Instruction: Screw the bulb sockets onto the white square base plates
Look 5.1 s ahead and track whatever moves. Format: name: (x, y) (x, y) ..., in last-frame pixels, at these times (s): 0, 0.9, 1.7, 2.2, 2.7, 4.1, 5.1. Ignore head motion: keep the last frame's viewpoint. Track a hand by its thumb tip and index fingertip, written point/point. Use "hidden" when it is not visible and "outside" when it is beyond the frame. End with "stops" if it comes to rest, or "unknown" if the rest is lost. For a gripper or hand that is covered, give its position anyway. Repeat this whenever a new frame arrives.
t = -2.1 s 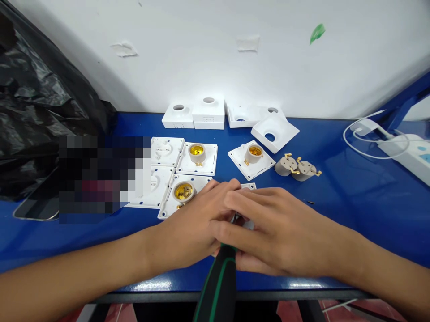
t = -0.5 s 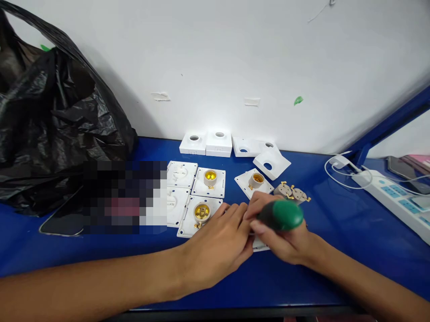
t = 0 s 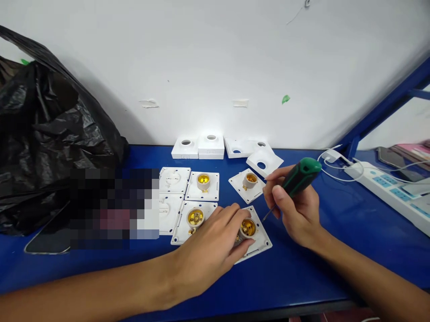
green and black screwdriver: (294, 182) (295, 196) (290, 208) (289, 208) (274, 201) (273, 214) (276, 224)
left hand: (249, 240)/(252, 223) (251, 249)/(254, 233) (254, 248)/(255, 232) (254, 249)/(253, 235) (253, 248)/(258, 233) (252, 247)/(254, 237) (253, 249)/(253, 241)
right hand: (270, 189)/(267, 180) (280, 201)/(277, 191) (264, 224)/(268, 205) (263, 223)/(264, 205) (251, 228)/(273, 169) (257, 231)/(277, 193) (259, 246)/(268, 205)

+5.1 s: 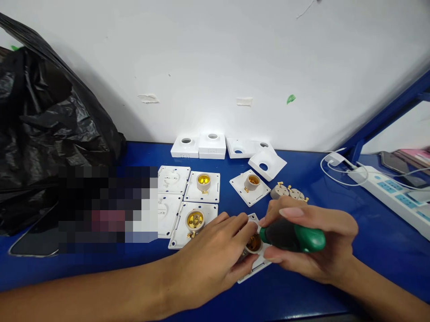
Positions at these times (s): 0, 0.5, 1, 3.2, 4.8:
green and black screwdriver: (288, 236) (288, 238) (290, 237) (281, 265) (284, 268)
right hand: (266, 258)/(282, 215) (279, 252)/(272, 221) (270, 244)/(265, 226) (265, 265)/(265, 250) (271, 282)/(265, 263)

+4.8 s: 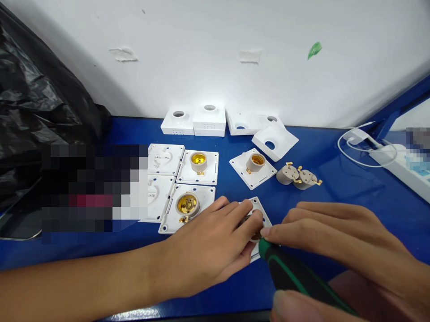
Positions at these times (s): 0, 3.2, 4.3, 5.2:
green and black screwdriver: (296, 277) hidden hidden (289, 285)

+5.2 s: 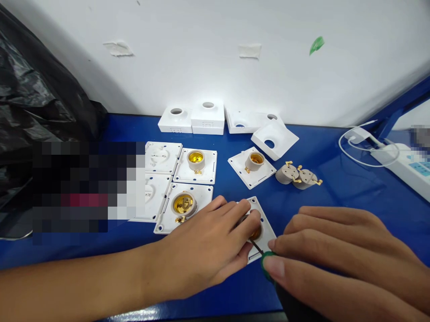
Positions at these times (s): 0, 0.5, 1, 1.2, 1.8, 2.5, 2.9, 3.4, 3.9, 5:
green and black screwdriver: (286, 291) (288, 291) (289, 288) (290, 288) (323, 256) (327, 249) hidden (313, 236) (300, 221) (310, 214)
left hand: (252, 241)/(257, 233) (252, 240)/(257, 233) (251, 240)/(259, 230) (251, 239)/(256, 231) (252, 247)/(258, 231) (249, 248)/(257, 232) (248, 246)/(256, 235) (243, 243)/(252, 231) (248, 244)/(254, 228) (249, 245)/(254, 226)
right hand: (270, 295)/(271, 266) (277, 321)/(275, 265) (283, 294)/(280, 264) (291, 282)/(283, 258) (278, 274)/(272, 244) unknown

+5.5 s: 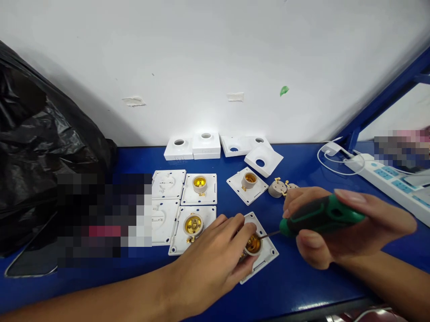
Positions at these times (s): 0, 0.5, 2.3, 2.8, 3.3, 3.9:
green and black screwdriver: (313, 191) (337, 163) hidden hidden (290, 221) (295, 218)
white square base plate with brass-lined bulb socket: (253, 247) (252, 251) (252, 255) stops

